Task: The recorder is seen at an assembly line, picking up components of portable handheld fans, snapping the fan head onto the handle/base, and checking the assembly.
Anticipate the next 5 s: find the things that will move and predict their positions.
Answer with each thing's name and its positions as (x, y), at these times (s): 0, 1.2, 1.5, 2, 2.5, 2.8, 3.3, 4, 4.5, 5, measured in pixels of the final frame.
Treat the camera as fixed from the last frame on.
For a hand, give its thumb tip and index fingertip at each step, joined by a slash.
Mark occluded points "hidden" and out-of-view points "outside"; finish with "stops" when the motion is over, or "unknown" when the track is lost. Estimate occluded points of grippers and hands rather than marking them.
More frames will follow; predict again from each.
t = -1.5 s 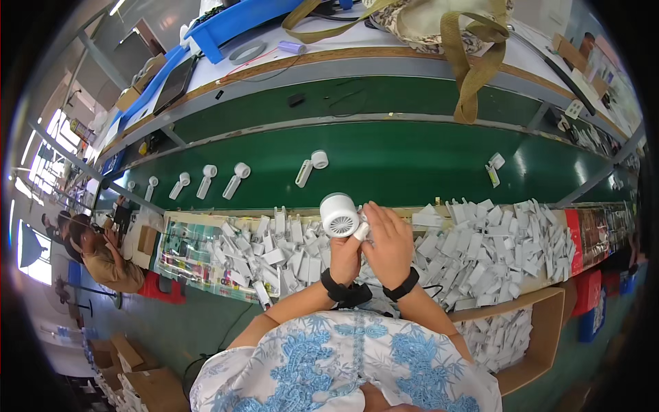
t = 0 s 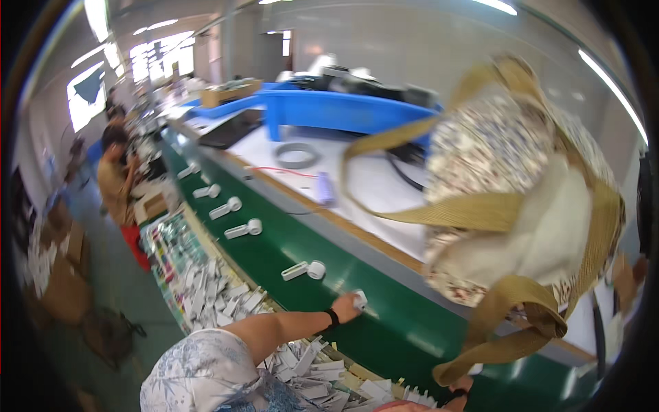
white handheld fan: (358, 301) (322, 293) stops
white handheld fan: (474, 369) (268, 391) (265, 395) (264, 411) (282, 396) (284, 356) (281, 341) (273, 354) (276, 351) (283, 362)
white plastic handle cover: (361, 398) (361, 398) (361, 398) (361, 398) (370, 389) (374, 386) (309, 405) (289, 376) (278, 377) (283, 391)
left hand: (357, 309)/(360, 301) (259, 380)/(268, 386) (253, 394)/(264, 389) (251, 403)/(262, 398) (278, 397)/(287, 398) (290, 353)/(304, 355) (288, 343)/(302, 337) (284, 364)/(299, 354) (286, 364)/(297, 354) (296, 377)/(308, 365)
right hand: (458, 375)/(463, 373) (306, 405)/(299, 387) outside/(288, 395) outside/(287, 396) (354, 380)/(351, 373) (378, 393)/(383, 377) (343, 401)/(353, 386) (318, 389)/(328, 390) (306, 391)/(334, 382) (324, 408)/(318, 399)

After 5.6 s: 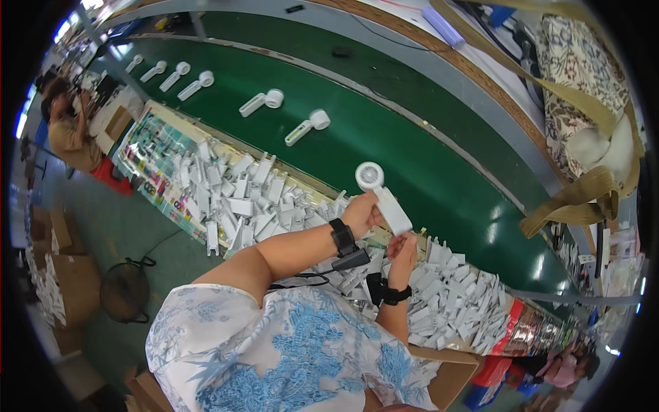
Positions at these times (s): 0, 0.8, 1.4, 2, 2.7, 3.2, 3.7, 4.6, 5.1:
white handheld fan: (382, 196) (365, 159) (354, 138) (319, 126) stops
white plastic handle cover: (393, 213) (357, 184) (325, 166) (266, 135) stops
clear water bottle with pink lid: hidden hidden hidden hidden (628, 251) (628, 251) (628, 247) (544, 313) (334, 355)
left hand: (378, 196)/(387, 193) (367, 164)/(363, 161) (359, 154)/(355, 143) (277, 69)/(284, 45) outside outside outside (437, 135)/(451, 103) (322, 367)/(392, 271)
right hand: (414, 237)/(396, 241) (366, 245)/(368, 234) (357, 265)/(364, 254) (338, 291)/(345, 277) (474, 303)/(483, 293) (612, 267)/(616, 276) (612, 238)/(620, 241) unknown

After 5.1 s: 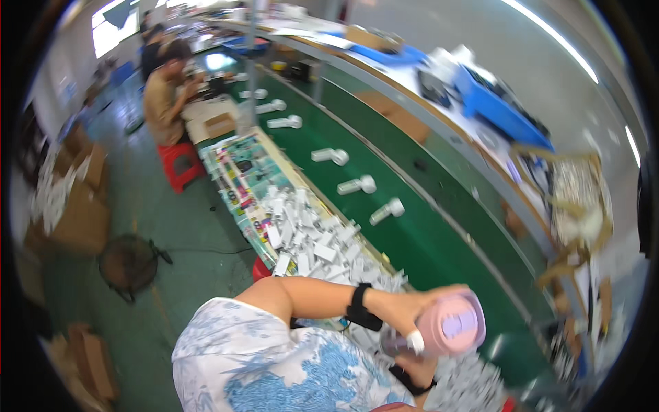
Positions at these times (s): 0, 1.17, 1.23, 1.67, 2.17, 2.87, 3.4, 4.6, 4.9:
clear water bottle with pink lid: (438, 325) (434, 319) (434, 320) (435, 290) (429, 306) (395, 289) (397, 294) (424, 330) (411, 357)
left hand: (418, 347)/(464, 285) (412, 339)/(454, 270) (414, 338)/(458, 273) (437, 320)/(436, 247) (414, 324)/(450, 256) (404, 268)/(416, 238) (397, 305)/(421, 245) (440, 317)/(461, 301) (447, 338)/(475, 322)
right hand: (399, 355)/(410, 325) (431, 330)/(417, 306) (431, 331)/(416, 307) (443, 324)/(436, 307) (393, 330)/(408, 314) (434, 319)/(437, 298) (422, 320)/(414, 304) (421, 333)/(406, 312) (419, 331)/(398, 315)

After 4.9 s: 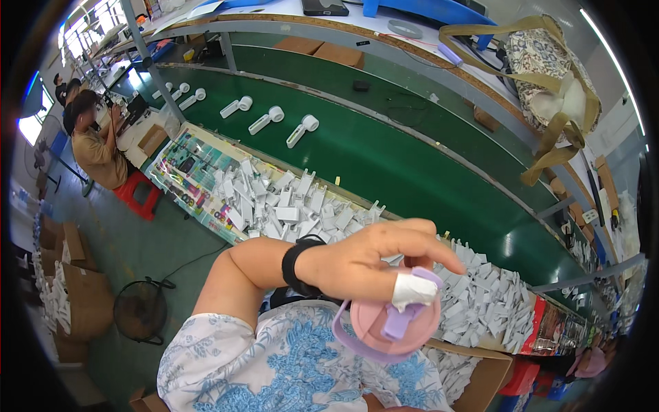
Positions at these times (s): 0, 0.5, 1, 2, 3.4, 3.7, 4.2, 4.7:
clear water bottle with pink lid: (391, 316) (390, 377) (392, 380) (401, 371) (425, 315) (400, 367) stops
left hand: (420, 294)/(457, 262) (428, 346)/(483, 317) (440, 344)/(472, 330) (444, 336)/(469, 319) (436, 329)/(486, 298) (432, 332)/(477, 313) (445, 333)/(486, 308) (452, 331)/(482, 311)
right hand: (410, 269)/(383, 257) (396, 280)/(371, 279) (388, 292)/(376, 275) (376, 327)/(390, 274) unknown

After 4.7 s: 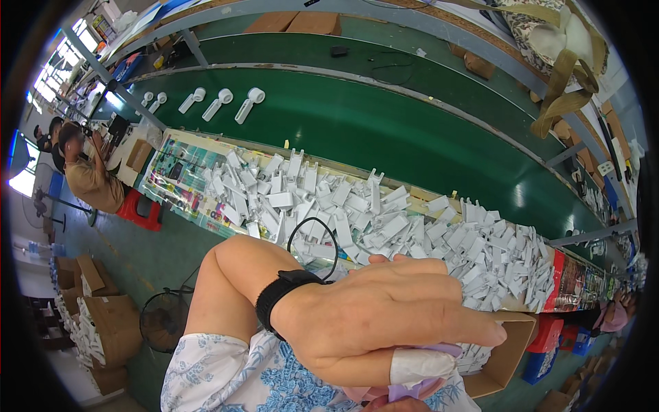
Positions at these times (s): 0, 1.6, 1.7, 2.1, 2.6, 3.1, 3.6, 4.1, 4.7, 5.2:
clear water bottle with pink lid: (394, 391) (469, 269) (475, 273) (639, 219) (614, 90) (607, 73) (617, 108) stops
left hand: (443, 369)/(489, 331) (447, 299)/(481, 281) (451, 300)/(485, 284) (399, 242)/(421, 224) (353, 238)/(362, 223) (371, 246)/(386, 235) (357, 252)/(373, 242) (336, 262)/(341, 258) (333, 264)/(342, 259) (339, 261)/(347, 258)
right hand: (386, 325)/(391, 255) (404, 314)/(418, 237) (406, 312)/(425, 235) (597, 234)/(602, 186) (582, 82)/(607, 93) (570, 69)/(601, 93) (558, 178)/(575, 172) (388, 291)/(384, 292) (399, 296)/(405, 299) (412, 279)/(416, 284)

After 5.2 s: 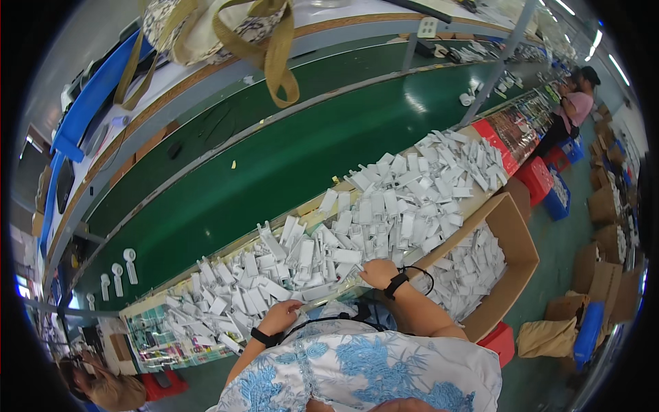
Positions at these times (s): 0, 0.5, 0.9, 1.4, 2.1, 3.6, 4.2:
left hand: (293, 313)/(299, 305) (298, 312)/(305, 306) (296, 308)/(302, 302) (300, 303)/(301, 291) (261, 345)/(258, 348) (331, 403)/(334, 403) (285, 391)/(285, 392)
right hand: (361, 274)/(370, 273) (324, 303)/(321, 307) (314, 307)/(313, 306) (326, 302)/(324, 299) (318, 307)/(316, 301) (305, 312)/(308, 308) (300, 351)/(309, 349)

